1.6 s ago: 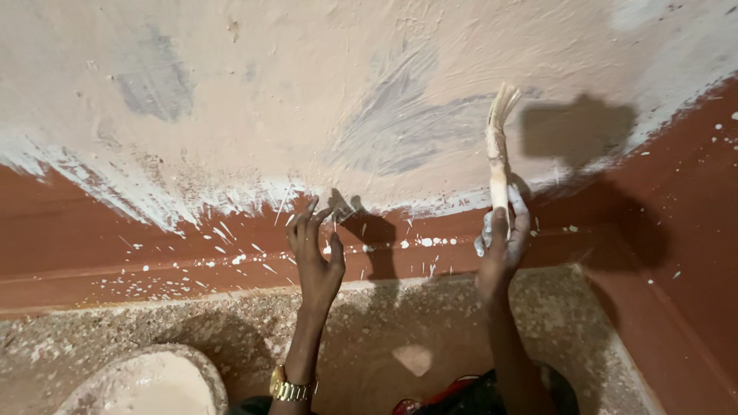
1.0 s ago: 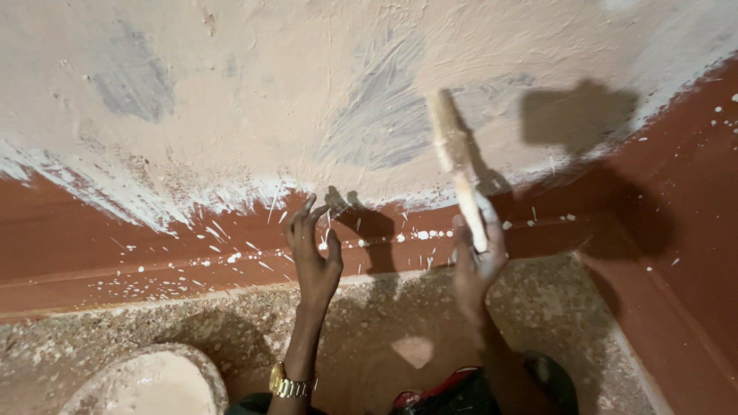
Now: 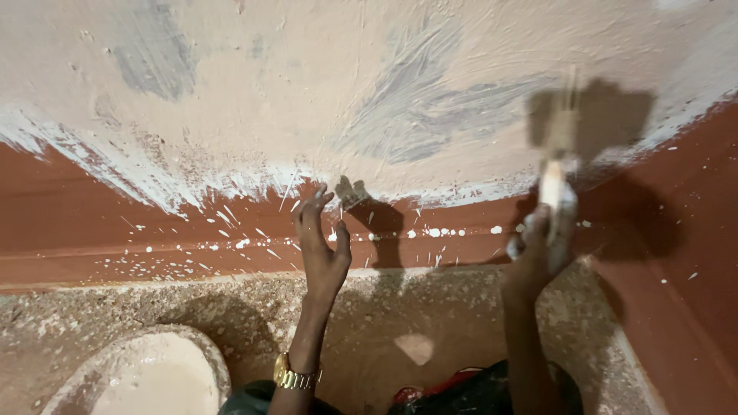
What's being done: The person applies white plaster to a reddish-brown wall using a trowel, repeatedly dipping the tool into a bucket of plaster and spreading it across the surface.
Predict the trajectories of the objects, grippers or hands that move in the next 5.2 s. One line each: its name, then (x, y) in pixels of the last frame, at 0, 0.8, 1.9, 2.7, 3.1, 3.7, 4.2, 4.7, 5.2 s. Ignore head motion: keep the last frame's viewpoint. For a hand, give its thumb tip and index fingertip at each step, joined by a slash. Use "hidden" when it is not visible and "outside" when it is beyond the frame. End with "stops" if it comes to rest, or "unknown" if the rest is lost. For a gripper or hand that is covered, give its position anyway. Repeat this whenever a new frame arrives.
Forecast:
plaster-covered paintbrush: (558, 152) (564, 155) (538, 157) (467, 175) (584, 150) (453, 171) (254, 282) (137, 379) (190, 389)
left hand: (340, 222)/(331, 196) (340, 219)/(315, 188) (334, 219)/(296, 188) (355, 225)/(309, 181) (357, 230)/(313, 180) (321, 219)/(287, 181) outside outside outside
right hand: (542, 212)/(561, 193) (568, 207)/(576, 187) (533, 209)/(554, 190) (480, 223)/(485, 202) (558, 210)/(582, 192) (467, 226)/(478, 202) (294, 307)/(287, 279) (158, 385)/(143, 369) (210, 383)/(190, 376)

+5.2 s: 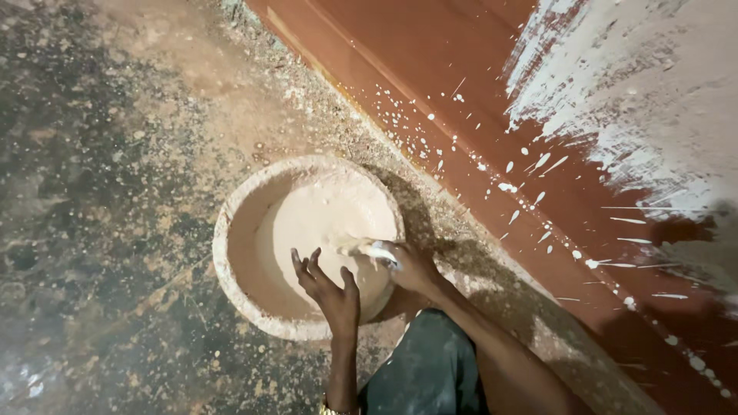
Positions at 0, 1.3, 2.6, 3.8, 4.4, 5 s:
plaster-covered paintbrush: (363, 248) (488, 233) outside outside outside outside
left hand: (343, 268)/(317, 249) (391, 263)/(392, 249) outside outside outside outside
right hand: (379, 259)/(370, 238) (498, 274)/(517, 249) outside outside outside outside

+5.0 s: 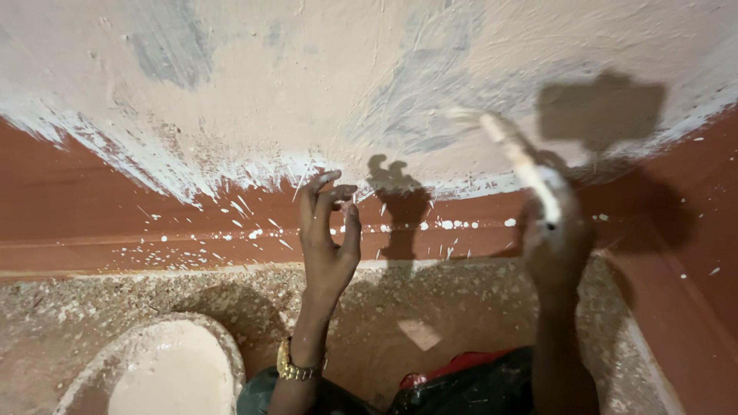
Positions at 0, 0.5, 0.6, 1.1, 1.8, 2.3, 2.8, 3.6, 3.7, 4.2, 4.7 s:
plaster-covered paintbrush: (517, 153) (584, 138) (513, 153) (419, 188) (620, 127) (399, 190) (627, 128) (536, 148) (597, 131) (420, 178) (512, 146)
left hand: (351, 205)/(350, 193) (354, 206)/(352, 183) (354, 206)/(343, 175) (352, 205)/(335, 173) (360, 207)/(346, 170) (361, 209)/(317, 157) (363, 212)/(324, 157) (354, 212)/(308, 158) (355, 213)/(309, 158) (349, 210)/(310, 160) (354, 211)/(318, 163)
right hand: (535, 193)/(555, 177) (572, 199)/(608, 175) (511, 202)/(535, 175) (443, 242)/(453, 209) (595, 195)/(623, 167) (428, 237)/(435, 207) (597, 192)/(622, 169) (535, 199)/(563, 169) (578, 204)/(617, 174) (444, 222)/(453, 201) (535, 184)/(549, 179)

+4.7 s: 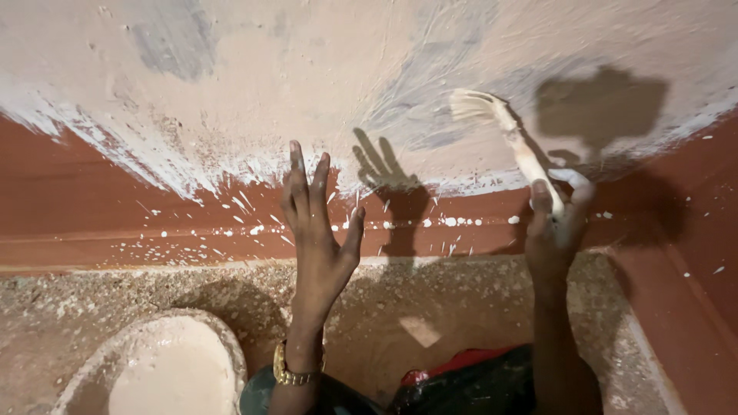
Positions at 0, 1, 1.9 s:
plaster-covered paintbrush: (519, 143) (487, 151) (531, 147)
left hand: (359, 208)/(323, 159) (371, 213)/(341, 158) (380, 215)/(352, 164)
right hand: (543, 182)/(556, 177) (494, 212)/(512, 178) (540, 185)/(553, 172)

